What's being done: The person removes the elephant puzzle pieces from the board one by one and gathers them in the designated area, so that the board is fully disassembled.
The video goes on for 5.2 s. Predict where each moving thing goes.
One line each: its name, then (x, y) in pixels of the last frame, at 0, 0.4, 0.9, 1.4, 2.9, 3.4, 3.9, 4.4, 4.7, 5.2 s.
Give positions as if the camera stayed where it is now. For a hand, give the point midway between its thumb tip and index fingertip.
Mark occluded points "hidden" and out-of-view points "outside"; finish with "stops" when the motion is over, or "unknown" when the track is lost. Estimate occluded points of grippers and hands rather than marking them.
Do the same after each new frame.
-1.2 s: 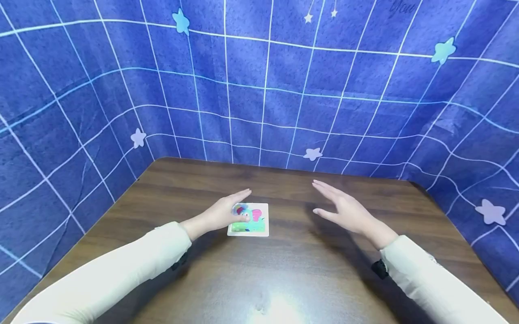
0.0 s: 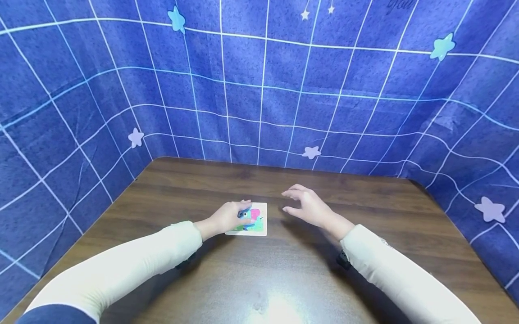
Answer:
pink and white corner puzzle piece: (259, 209) (259, 209) (259, 209) (259, 209) (257, 209) (258, 209) (258, 208) (257, 208) (257, 205) (264, 199)
right hand: (277, 201) (267, 204) (260, 206) (257, 211) (254, 210) (255, 212) (256, 212) (256, 209) (256, 205) (262, 199)

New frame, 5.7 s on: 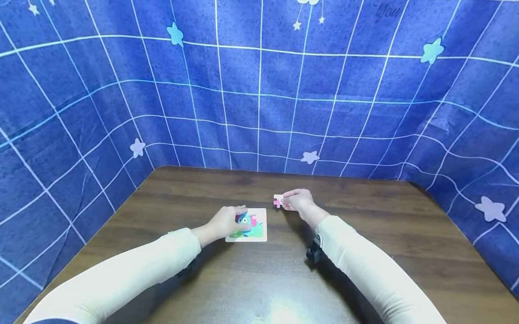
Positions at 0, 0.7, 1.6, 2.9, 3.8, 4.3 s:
pink and white corner puzzle piece: (278, 200) (289, 193) (295, 198) stops
right hand: (277, 199) (288, 193) (295, 197) (296, 197) (295, 194) (295, 190)

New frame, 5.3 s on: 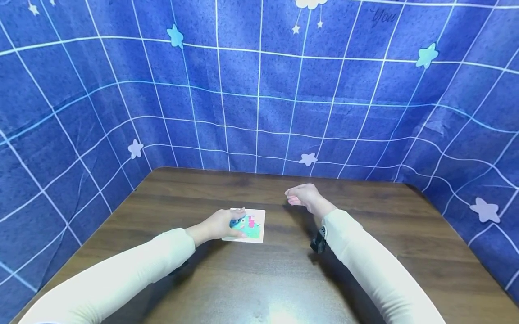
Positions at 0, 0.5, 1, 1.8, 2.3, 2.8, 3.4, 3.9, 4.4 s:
right hand: (282, 194) (278, 195) (273, 197) (261, 208) (257, 216) (254, 224) stops

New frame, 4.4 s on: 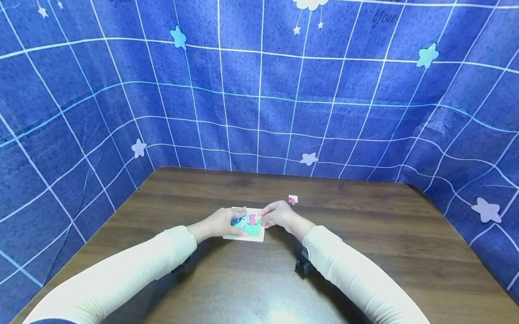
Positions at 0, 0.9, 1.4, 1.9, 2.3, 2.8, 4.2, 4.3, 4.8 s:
pink and teal edge puzzle piece: (255, 221) (256, 221) (257, 217) (263, 210) (270, 203) (284, 205) (293, 213) stops
right hand: (253, 219) (253, 220) (256, 214) (262, 206) (270, 200) (285, 203) (292, 211) (293, 212) (293, 203)

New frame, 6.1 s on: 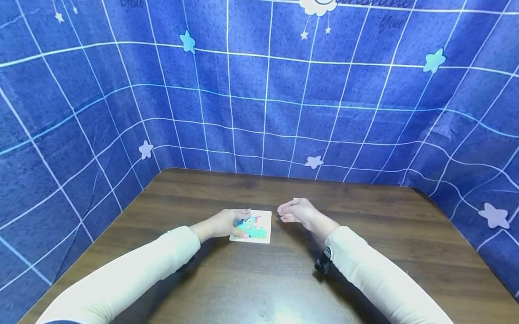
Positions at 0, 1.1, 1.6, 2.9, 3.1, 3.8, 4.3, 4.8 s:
green corner puzzle piece: (261, 234) (261, 234) (261, 233) (260, 230) (263, 230) (277, 232) (291, 236) (300, 233)
right hand: (275, 211) (258, 231) (259, 230) (256, 224) (259, 225) (275, 229) (288, 233) (297, 231)

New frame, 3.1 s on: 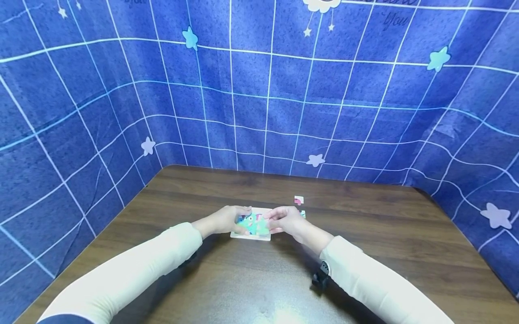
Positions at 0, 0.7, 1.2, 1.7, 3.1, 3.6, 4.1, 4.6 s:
green corner puzzle piece: (264, 228) (278, 230) (291, 234) (301, 231) stops
right hand: (260, 222) (276, 226) (289, 231) (298, 229) (299, 228) (293, 221) (276, 215) (263, 213)

